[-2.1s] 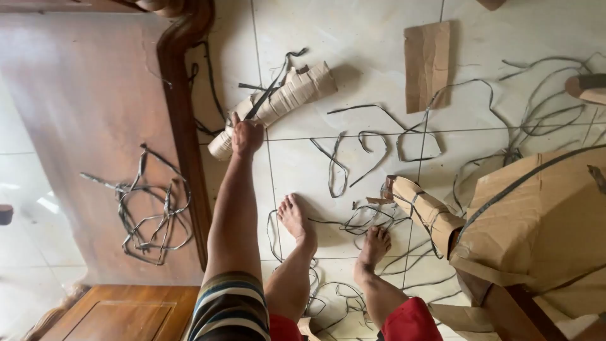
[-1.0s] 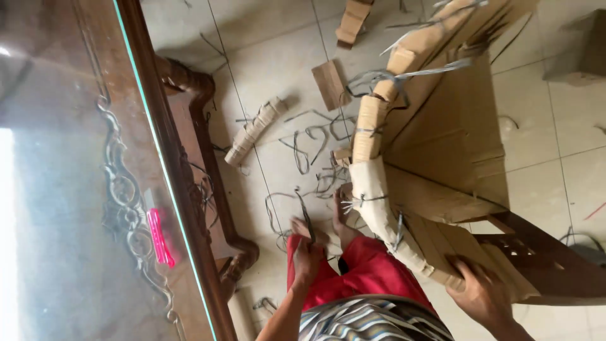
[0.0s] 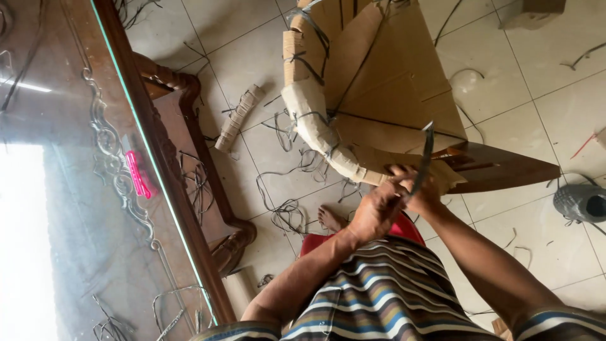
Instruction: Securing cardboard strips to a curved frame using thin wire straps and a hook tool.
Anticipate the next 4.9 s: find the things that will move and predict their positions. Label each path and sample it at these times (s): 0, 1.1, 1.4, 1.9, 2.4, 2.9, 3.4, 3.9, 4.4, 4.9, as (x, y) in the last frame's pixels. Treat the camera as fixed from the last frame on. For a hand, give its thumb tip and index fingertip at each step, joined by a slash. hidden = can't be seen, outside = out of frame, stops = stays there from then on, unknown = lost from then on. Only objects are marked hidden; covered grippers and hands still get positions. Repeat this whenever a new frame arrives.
short black plastic strap: (423, 166) (391, 153) (383, 150) (394, 176) (393, 196) (399, 190) (412, 193) (393, 201) (389, 198) (388, 179)
left hand: (411, 195)/(412, 188) (401, 183)/(392, 186) (404, 177)/(396, 181) (393, 187)/(391, 190) (376, 203)/(379, 206) (357, 181)/(347, 183) (371, 183)/(378, 189) (375, 198)/(385, 202) (384, 200)/(383, 203) (392, 183)/(392, 196)
right hand: (389, 188)/(392, 174) (383, 150)/(388, 160) (384, 161)/(383, 157) (367, 154)/(373, 151) (327, 147)/(340, 167) (324, 147)/(336, 155) (343, 143)/(350, 145) (389, 184)/(379, 168) (393, 191)/(390, 194) (395, 178)/(387, 182)

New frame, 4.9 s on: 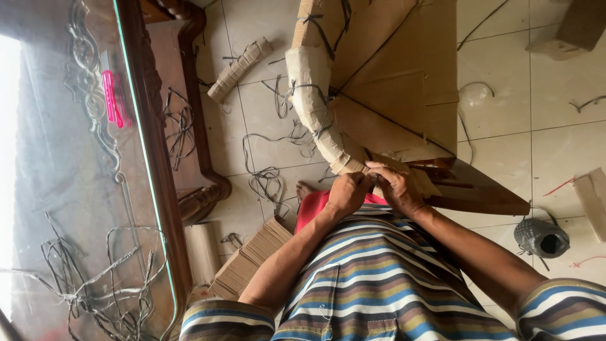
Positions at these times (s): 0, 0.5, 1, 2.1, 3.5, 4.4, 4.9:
short black plastic strap: (367, 171) (374, 161) (376, 156) (371, 161) (375, 164) (367, 167) (372, 171)
left hand: (370, 176)/(367, 189) (381, 171)/(375, 178) (374, 161)/(371, 171) (367, 172)/(368, 171) (372, 162)/(367, 169) (375, 179)/(359, 159) (374, 180)/(371, 176)
right hand: (374, 172)/(366, 174) (371, 167)/(372, 179) (372, 168)/(371, 174) (390, 169)/(389, 168) (381, 167)/(385, 167) (377, 168)/(380, 171) (375, 174)/(379, 176)

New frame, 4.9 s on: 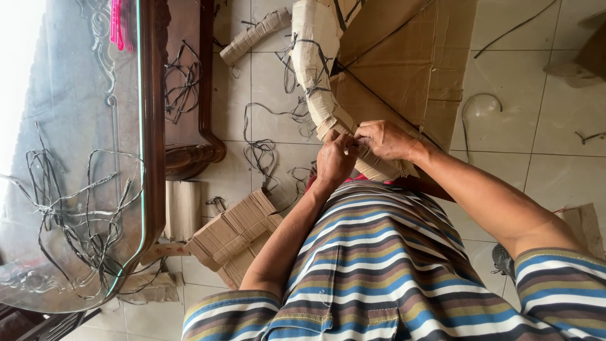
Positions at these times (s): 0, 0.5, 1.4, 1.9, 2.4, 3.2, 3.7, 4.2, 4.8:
left hand: (355, 149)/(353, 146) (361, 152)/(350, 143) (357, 153)/(349, 157) (353, 155)/(347, 161) (353, 161)/(347, 164) (351, 148)/(356, 155) (355, 139)/(357, 144) (366, 150)/(361, 144) (365, 146)/(362, 143)
right hand: (356, 142)/(360, 145) (355, 142)/(354, 147) (357, 134)/(366, 140) (350, 147)/(359, 162) (362, 134)/(369, 140) (360, 119)/(361, 130) (366, 127)/(370, 138) (364, 137)/(369, 144) (362, 133)/(357, 132)

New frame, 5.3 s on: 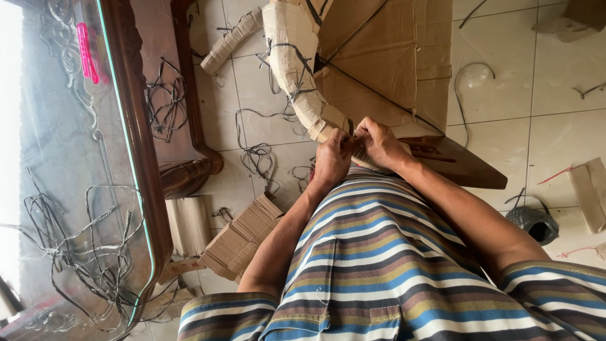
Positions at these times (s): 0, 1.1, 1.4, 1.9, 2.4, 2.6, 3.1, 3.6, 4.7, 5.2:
left hand: (352, 143)/(350, 140) (352, 147)/(341, 123) (350, 144)/(339, 126) (349, 144)/(353, 132) (358, 131)/(359, 126) (356, 135)/(358, 131) (348, 140)/(350, 134) (350, 138)/(352, 132) (358, 138)/(354, 135) (353, 134)/(352, 133)
right hand: (356, 131)/(358, 137) (349, 137)/(347, 135) (351, 140)/(347, 130) (357, 123)/(354, 130) (357, 119)/(353, 127) (358, 117)/(354, 125) (360, 120)/(355, 127) (362, 119)/(358, 125) (359, 127)/(351, 123) (352, 135)/(349, 130)

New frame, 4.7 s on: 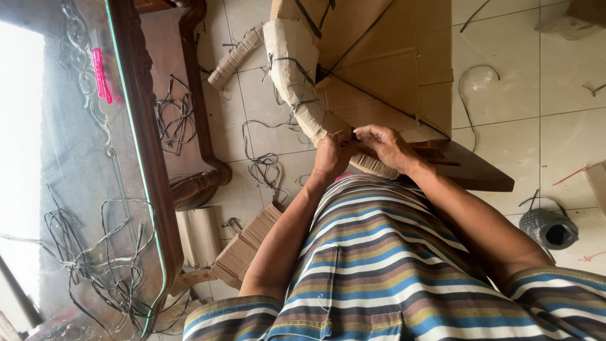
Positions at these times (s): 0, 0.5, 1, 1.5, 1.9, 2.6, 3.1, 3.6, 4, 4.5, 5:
left hand: (359, 145)/(355, 142) (354, 141)/(353, 141) (350, 145)/(349, 143) (350, 146)/(350, 142) (349, 154)/(355, 149) (346, 146)/(347, 144) (358, 142)/(357, 137) (347, 146)/(347, 144) (350, 145)/(348, 143) (348, 146)/(345, 138) (355, 149)/(351, 144)
right hand: (359, 134)/(351, 131) (353, 143)/(349, 138) (355, 142)/(350, 139) (352, 136)/(355, 143) (358, 128)/(359, 137) (358, 131)/(359, 139) (361, 130)/(361, 139) (358, 129)/(359, 135) (361, 136)/(363, 137) (359, 137)/(360, 137) (350, 144)/(353, 141)

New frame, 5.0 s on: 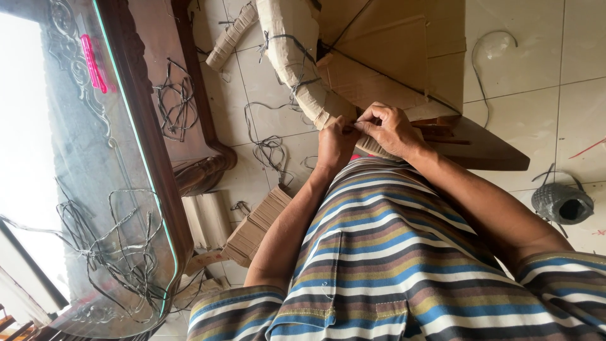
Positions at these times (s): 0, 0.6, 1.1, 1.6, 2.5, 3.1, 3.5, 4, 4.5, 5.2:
left hand: (359, 130)/(355, 125) (355, 122)/(352, 125) (357, 135)/(342, 113) (355, 134)/(343, 111) (349, 146)/(349, 133) (358, 137)/(358, 135) (360, 137)/(361, 133) (357, 140)/(358, 132) (342, 152)/(335, 133) (307, 199)/(305, 194)
right hand: (354, 126)/(357, 122) (357, 124)/(360, 122) (355, 126)/(353, 120) (358, 128)/(353, 124) (368, 124)/(358, 113) (350, 122)/(352, 118) (350, 121)/(353, 120) (348, 119)/(350, 117) (379, 133)/(377, 126) (385, 152)/(394, 133)

